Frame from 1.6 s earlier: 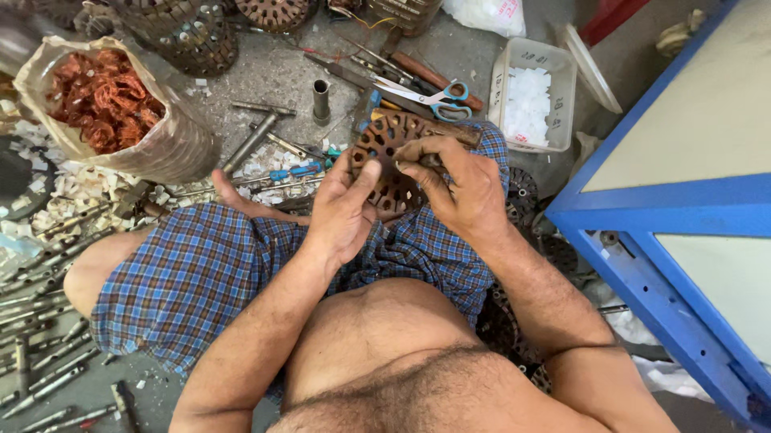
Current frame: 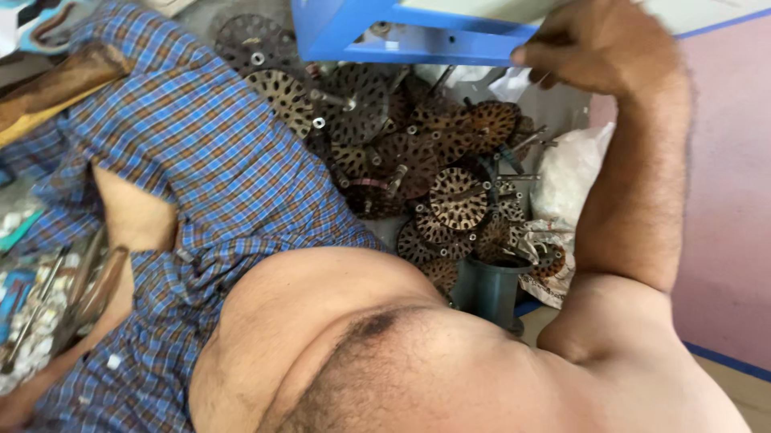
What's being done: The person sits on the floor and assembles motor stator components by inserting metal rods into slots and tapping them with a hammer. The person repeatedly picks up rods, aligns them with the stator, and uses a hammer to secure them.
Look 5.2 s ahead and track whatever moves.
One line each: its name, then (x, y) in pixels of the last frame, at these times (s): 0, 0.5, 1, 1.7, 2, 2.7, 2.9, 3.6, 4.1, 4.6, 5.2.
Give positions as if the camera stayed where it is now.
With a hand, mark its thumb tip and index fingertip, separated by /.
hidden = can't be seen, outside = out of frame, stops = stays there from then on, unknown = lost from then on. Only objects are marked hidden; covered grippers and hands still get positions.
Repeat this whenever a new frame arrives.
rusty slotted stator with shaft: (492, 127) (445, 106) (477, 101) (225, 297) (188, 302) (194, 298) (219, 300) (454, 155) hidden hidden hidden
left hand: (13, 349)/(11, 321) (9, 341)/(10, 318) (8, 375)/(12, 347) (115, 351)/(185, 293) (141, 358)/(115, 289) (173, 351)/(167, 306) (179, 345)/(176, 304) outside outside outside outside
right hand: (523, 54)/(533, 53) (450, 99)/(447, 84) (488, 93)/(497, 69) (268, 306)/(238, 286) (262, 338)/(216, 327) (235, 332)/(194, 331) (257, 324)/(233, 306) (461, 115)/(460, 102) (399, 256)/(392, 235) (56, 281)/(17, 246) outside

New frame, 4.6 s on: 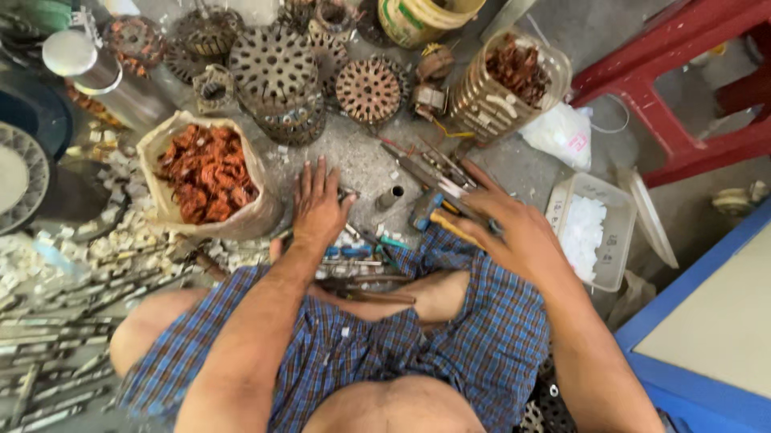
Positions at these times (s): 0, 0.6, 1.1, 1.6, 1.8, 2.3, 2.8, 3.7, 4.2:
yellow plastic bucket of metal parts: (426, 17) outside outside outside outside outside outside outside hidden
right hand: (467, 229)/(468, 200) (431, 23)/(442, 3) (410, 38)/(421, 10) (422, 27)/(428, 18) (421, 18)/(428, 4) (387, 53)/(383, 47) (381, 69)/(376, 57) (377, 47)/(375, 41) unknown

